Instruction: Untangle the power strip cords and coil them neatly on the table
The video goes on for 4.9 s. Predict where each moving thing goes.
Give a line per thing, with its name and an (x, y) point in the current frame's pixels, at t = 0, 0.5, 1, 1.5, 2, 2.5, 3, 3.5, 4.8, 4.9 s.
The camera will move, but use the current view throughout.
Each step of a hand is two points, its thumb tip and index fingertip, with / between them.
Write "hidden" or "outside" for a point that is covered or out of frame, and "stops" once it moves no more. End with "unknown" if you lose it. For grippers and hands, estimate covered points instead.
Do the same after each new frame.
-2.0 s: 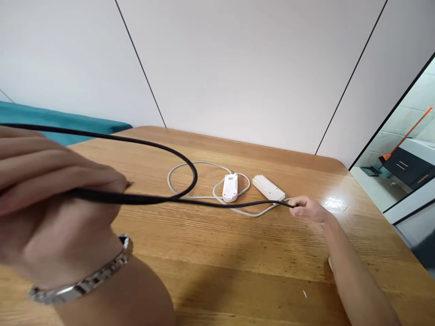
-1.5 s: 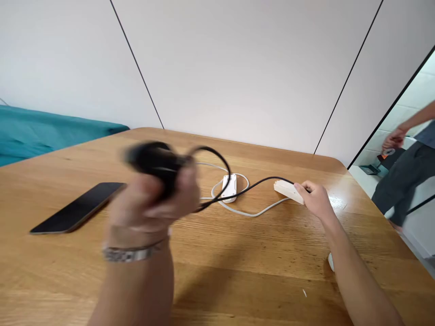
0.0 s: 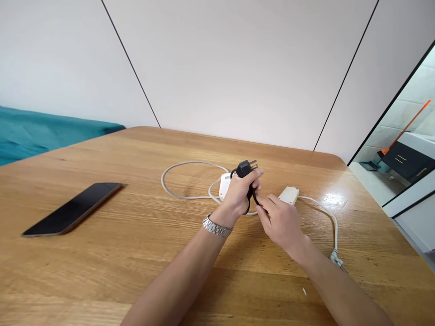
cream power strip with black cord: (288, 197) (282, 202) (287, 196) (286, 172) (281, 182) (285, 181) (304, 180) (344, 192) stops
left hand: (266, 170)/(252, 177) (286, 210)/(279, 209) (283, 211)/(284, 197) (283, 165)/(295, 167) (278, 170)/(289, 177) (280, 173)/(287, 174) (276, 169)/(282, 173) (283, 181)/(281, 185) (262, 215)/(264, 211) (262, 215)/(263, 211)
right hand: (258, 206)/(251, 201) (298, 185)/(295, 188) (304, 177)/(304, 181) (309, 167)/(305, 176) (296, 175)/(291, 174) (287, 183)/(288, 171) (304, 183)/(304, 176) (341, 192)/(343, 189) (335, 203)/(349, 192) (339, 202)/(354, 192)

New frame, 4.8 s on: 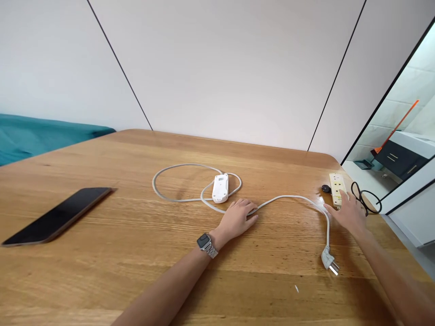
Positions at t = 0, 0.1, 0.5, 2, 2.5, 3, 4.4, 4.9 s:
cream power strip with black cord: (338, 188) (338, 189) (340, 191) (320, 184) stops
white power strip with gray cord: (220, 187) (220, 187) (220, 187) (221, 188) (213, 173) (236, 189) (257, 205) (283, 175)
left hand: (257, 215)/(259, 211) (256, 215)/(258, 212) (256, 215)/(258, 211) (331, 218)/(334, 193) (173, 130)/(202, 159) (56, 107)/(127, 176) (138, 118)/(133, 185) (208, 135)/(181, 188)
right hand: (329, 201)/(343, 190) (333, 200)/(347, 191) (341, 199)/(349, 195) (316, 201)/(326, 211) (249, 248)/(256, 249) (289, 177)/(300, 187) (258, 217)/(263, 201) (283, 182)/(289, 175)

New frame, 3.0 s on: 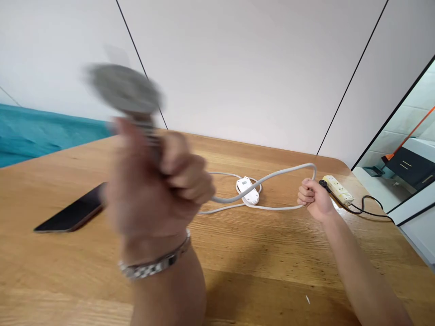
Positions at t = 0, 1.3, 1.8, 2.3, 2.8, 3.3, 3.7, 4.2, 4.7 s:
white power strip with gray cord: (247, 190) (267, 207) (295, 179) (305, 188) (307, 191) (304, 190) (298, 185) (305, 191) (306, 190)
left hand: (104, 106)/(159, 174) (175, 118)/(167, 183) (241, 136)/(210, 188) unknown
right hand: (302, 181)/(313, 191) (267, 220)/(272, 203) (293, 185)/(300, 178) (304, 192)/(311, 188) (284, 214)/(275, 224) (314, 176)/(310, 181) (349, 182)/(296, 169) (280, 207)/(276, 202) unknown

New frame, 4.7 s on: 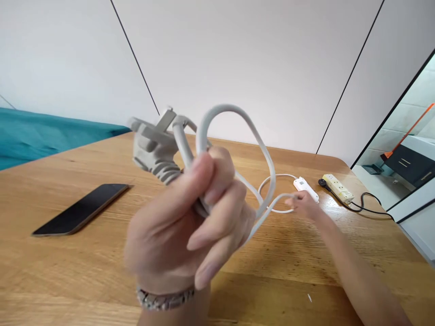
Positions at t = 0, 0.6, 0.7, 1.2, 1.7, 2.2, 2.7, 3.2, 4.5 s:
white power strip with gray cord: (307, 189) (306, 184) (311, 185) (308, 184) (310, 193) (298, 185) (285, 193) (273, 200) (267, 196)
left hand: (228, 160)/(217, 212) (323, 202)/(309, 198) (331, 209)/(315, 203) (288, 158)/(281, 175) (205, 143)/(192, 183) (315, 209)/(292, 208) unknown

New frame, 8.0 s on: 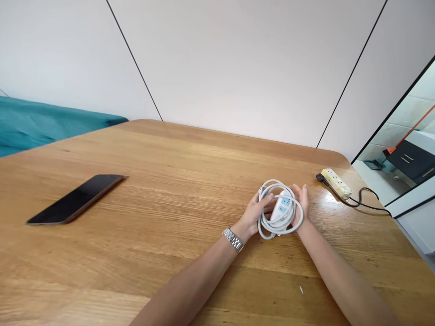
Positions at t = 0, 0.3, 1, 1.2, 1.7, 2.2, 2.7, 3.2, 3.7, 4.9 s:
white power strip with gray cord: (282, 208) (275, 198) (325, 168) (313, 167) (292, 210) (302, 190) (304, 189) (308, 181) stops
left hand: (276, 193)/(271, 192) (267, 185)/(263, 187) (267, 200)/(267, 198) (268, 204)/(269, 203) (269, 208)/(269, 211) (269, 210)/(269, 215) (269, 212)/(265, 221) stops
right hand: (305, 183)/(289, 185) (278, 196)/(274, 191) (325, 168)/(325, 160) (317, 175)/(315, 157) (296, 222)/(282, 208) (296, 201)/(296, 186) (296, 206)/(294, 204) (294, 201)/(294, 194) (299, 199)/(298, 204) (321, 181)/(322, 181)

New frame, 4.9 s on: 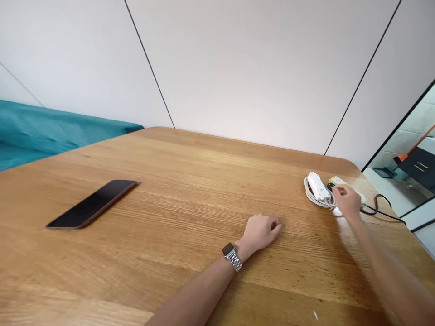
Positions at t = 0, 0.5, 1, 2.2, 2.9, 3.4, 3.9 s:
cream power strip with black cord: (345, 187) (349, 186) hidden (268, 214) hidden (290, 213) (290, 216)
left hand: (278, 225)/(275, 231) (279, 225)/(276, 231) (281, 221)/(279, 225) (266, 200)/(268, 201) (291, 169)/(296, 181) (226, 144)/(239, 154) (276, 168)/(279, 179)
right hand: (332, 190)/(332, 189) (348, 191)/(360, 193) unknown

